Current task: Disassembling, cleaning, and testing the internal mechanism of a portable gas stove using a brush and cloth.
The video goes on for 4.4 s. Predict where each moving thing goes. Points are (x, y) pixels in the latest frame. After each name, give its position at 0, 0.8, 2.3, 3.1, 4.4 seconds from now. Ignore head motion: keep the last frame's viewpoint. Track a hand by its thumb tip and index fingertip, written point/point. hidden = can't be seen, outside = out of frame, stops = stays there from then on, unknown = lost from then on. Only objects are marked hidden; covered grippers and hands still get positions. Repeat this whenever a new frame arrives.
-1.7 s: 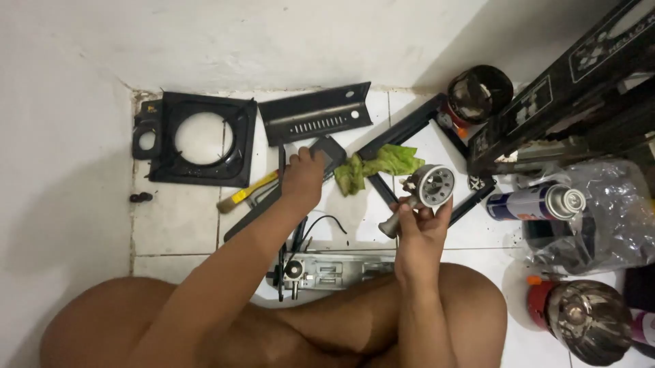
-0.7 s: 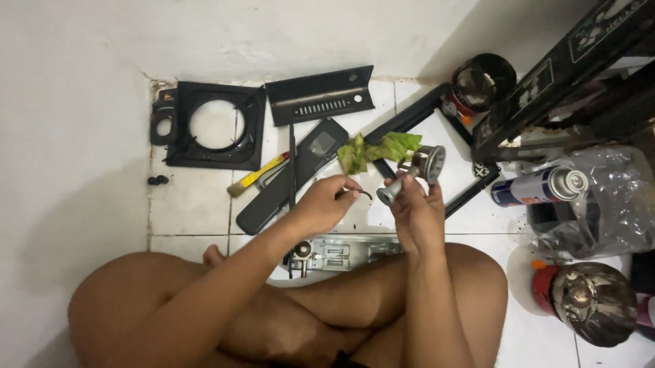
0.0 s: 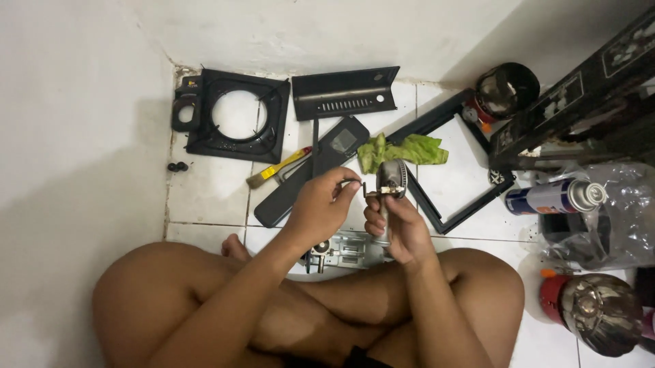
thin black ignition wire: (351, 181) (359, 181) (353, 187) (356, 176) (337, 178)
left hand: (352, 187)/(358, 185) (365, 184)/(373, 186) (353, 185)/(363, 186) (355, 176)/(360, 177) (332, 210)/(334, 214)
right hand: (389, 200)/(385, 194) (382, 197)/(377, 184) (371, 199)/(384, 172) (374, 190)/(400, 165) (369, 197)/(388, 187)

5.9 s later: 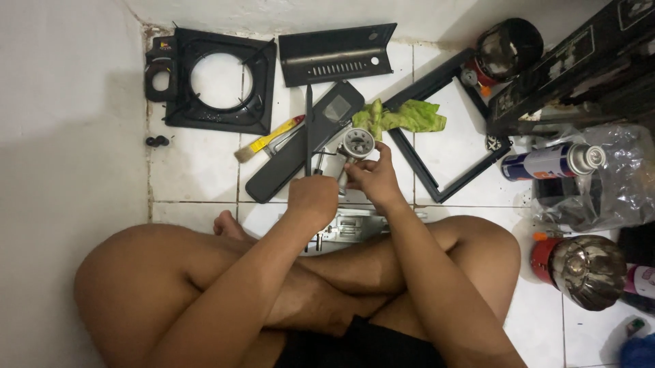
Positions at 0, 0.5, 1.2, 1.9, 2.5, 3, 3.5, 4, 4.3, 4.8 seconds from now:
silver burner head with tube: (355, 148) (356, 149) (352, 151) (354, 152) (356, 151) (353, 135) (353, 135) (369, 120) (391, 111) (414, 101)
metal stove valve assembly with black side plate: (350, 226) (350, 226) (350, 226) (350, 226) (350, 226) (348, 210) (352, 206) (362, 197) (375, 186) (386, 166)
long flat black cover with gray label: (305, 142) (305, 142) (305, 142) (305, 142) (305, 142) (303, 123) (294, 123) (242, 98) (230, 93) (230, 93)
yellow-handled brush: (268, 139) (268, 139) (268, 139) (268, 139) (268, 139) (268, 139) (268, 139) (268, 139) (268, 139) (272, 107)
flat gray rectangular tray: (281, 143) (281, 143) (281, 143) (281, 143) (281, 143) (281, 143) (281, 143) (281, 143) (281, 143) (328, 82)
thin black ignition wire: (325, 152) (325, 152) (325, 152) (325, 152) (325, 152) (325, 152) (325, 152) (343, 111) (365, 88) (391, 63)
left hand: (320, 194)/(324, 205) (328, 210)/(295, 173) (331, 207)/(303, 169) (330, 208)/(303, 170) (324, 213)/(301, 165) (285, 175)/(266, 146) (264, 161)/(251, 136) (237, 148)/(212, 116) (278, 143)/(275, 126) (301, 149)/(305, 125)
right hand: (349, 166)/(375, 146) (349, 166)/(376, 142) (344, 170)/(371, 139) (346, 170)/(373, 144) (351, 169)/(380, 142) (354, 216)/(344, 189) (363, 191)/(340, 184) (372, 182)/(349, 174) (383, 176)/(362, 166) (393, 165)/(371, 154)

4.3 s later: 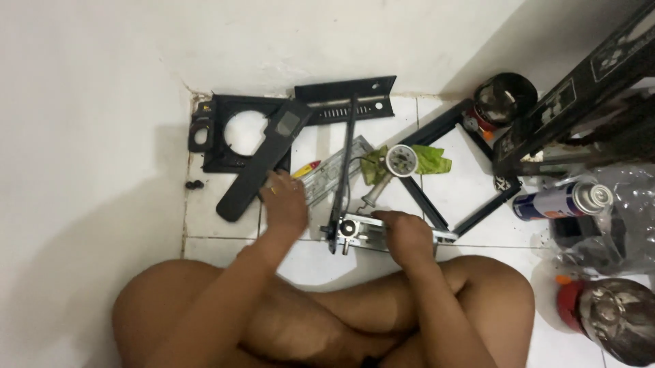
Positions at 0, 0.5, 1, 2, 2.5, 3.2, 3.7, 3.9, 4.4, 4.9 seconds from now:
silver burner head with tube: (395, 167) (415, 157) (408, 156) (403, 160) (392, 160) (377, 169) (368, 181) (367, 182) (370, 180) (373, 180)
metal stove valve assembly with black side plate: (381, 234) (387, 220) (385, 222) (384, 228) (376, 224) (339, 219) (330, 239) stops
yellow-handled brush: (300, 172) (286, 176) (296, 157) (312, 173) (289, 149) (287, 155) stops
flat gray rectangular tray: (333, 171) (339, 145) (329, 129) (332, 148) (323, 140) stops
thin black ignition wire: (360, 157) (381, 138) (376, 139) (366, 149) (357, 150) (345, 151) (346, 158) stops
left hand: (298, 196)/(296, 181) (319, 200)/(323, 179) (334, 172)/(330, 152) (340, 207)/(351, 188) (327, 160)/(322, 158) (329, 209)/(312, 182) (324, 194)/(318, 181) (325, 197)/(318, 193) (328, 202)/(321, 195) (324, 193)/(316, 194)
right hand: (394, 224)/(374, 215) (402, 213)/(381, 204) (400, 213)/(376, 204) (398, 221)/(377, 212) (387, 215)/(369, 206) (358, 216)/(345, 201) (348, 206)/(356, 199) (396, 179)/(403, 190) (376, 180)/(383, 170) (382, 179)/(388, 170)

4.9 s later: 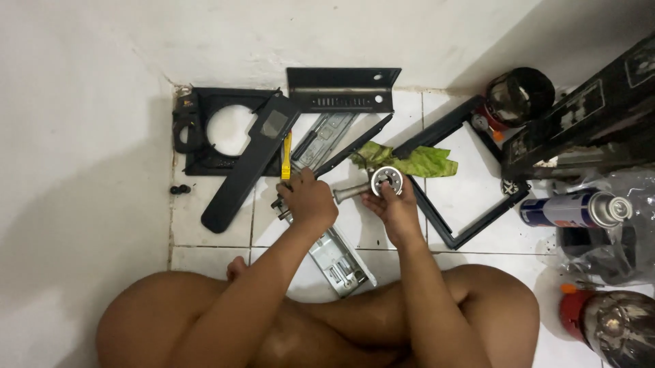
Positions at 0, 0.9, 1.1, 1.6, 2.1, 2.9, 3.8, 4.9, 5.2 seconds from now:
metal stove valve assembly with black side plate: (330, 252) (330, 254) (330, 254) (330, 256) (327, 257) (328, 254) (326, 249) (360, 232) (362, 235)
green cloth: (406, 160) (406, 160) (406, 160) (406, 160) (406, 160) (406, 160) (506, 153) (465, 192) (465, 192)
left hand: (326, 199)/(318, 199) (319, 200)/(317, 200) (320, 200)/(316, 200) (321, 200)/(318, 199) (322, 199)/(320, 194) (327, 195)/(323, 189) (336, 181)/(328, 172) (302, 210)/(304, 205) (303, 223)/(304, 217)
right hand: (389, 184)/(395, 172) (387, 186)/(394, 177) (385, 185)/(391, 176) (383, 184)/(392, 171) (388, 185)/(394, 173) (409, 182)/(403, 182) (528, 172)/(533, 170) (396, 229)/(381, 217) (397, 228)/(381, 218)

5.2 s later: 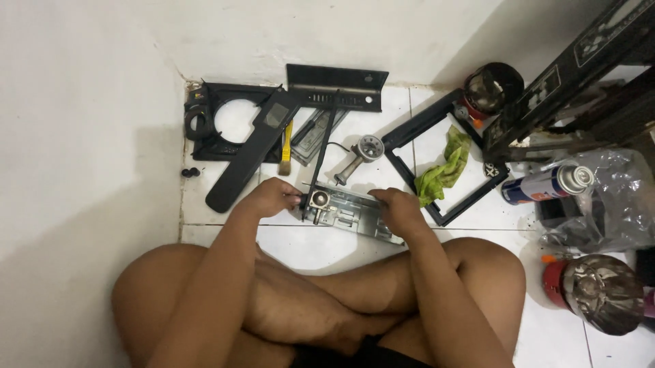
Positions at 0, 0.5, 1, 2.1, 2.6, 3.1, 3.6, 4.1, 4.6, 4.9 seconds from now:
left hand: (297, 201)/(298, 197) (298, 189)/(296, 204) (294, 191)/(295, 211) (299, 194)/(303, 206) (295, 193)/(295, 200) (298, 192)/(299, 205) (295, 192)/(296, 206) (298, 189)/(301, 202) (297, 206)/(301, 200) (296, 198)/(296, 182)
right hand: (384, 203)/(369, 195) (383, 201)/(368, 192) (383, 201)/(366, 193) (385, 207)/(368, 191) (385, 207)/(368, 191) (384, 204)/(367, 192) (384, 204)/(367, 192) (388, 205)/(370, 193) (384, 195)/(371, 190) (377, 198)/(364, 182)

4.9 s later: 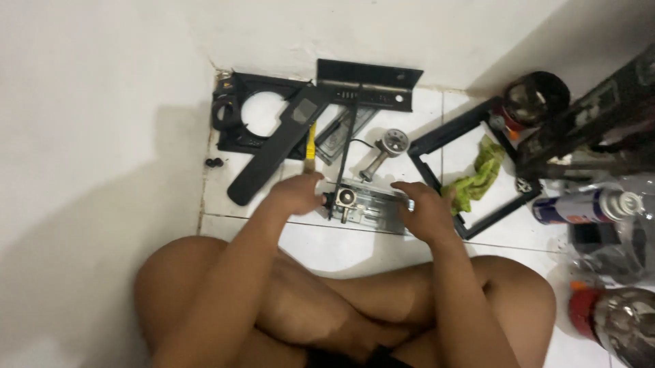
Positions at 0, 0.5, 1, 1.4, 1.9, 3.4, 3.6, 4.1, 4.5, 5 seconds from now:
long flat black cover with gray label: (278, 145) (278, 145) (267, 131) (231, 136) (237, 138) stops
left hand: (319, 194)/(319, 178) (252, 129)/(249, 128) (279, 141)/(256, 131) (240, 126)/(223, 129) (279, 127)/(282, 124) (363, 219)/(360, 221) (366, 223)/(364, 221) (332, 183)/(322, 183) (345, 177)/(335, 189) (339, 183)/(332, 188)
right hand: (403, 203)/(392, 185) (391, 171)/(384, 161) (382, 171)/(374, 163) (381, 173)/(373, 164) (383, 174)/(372, 168) (371, 219)/(369, 214) (380, 211)/(374, 210) stops

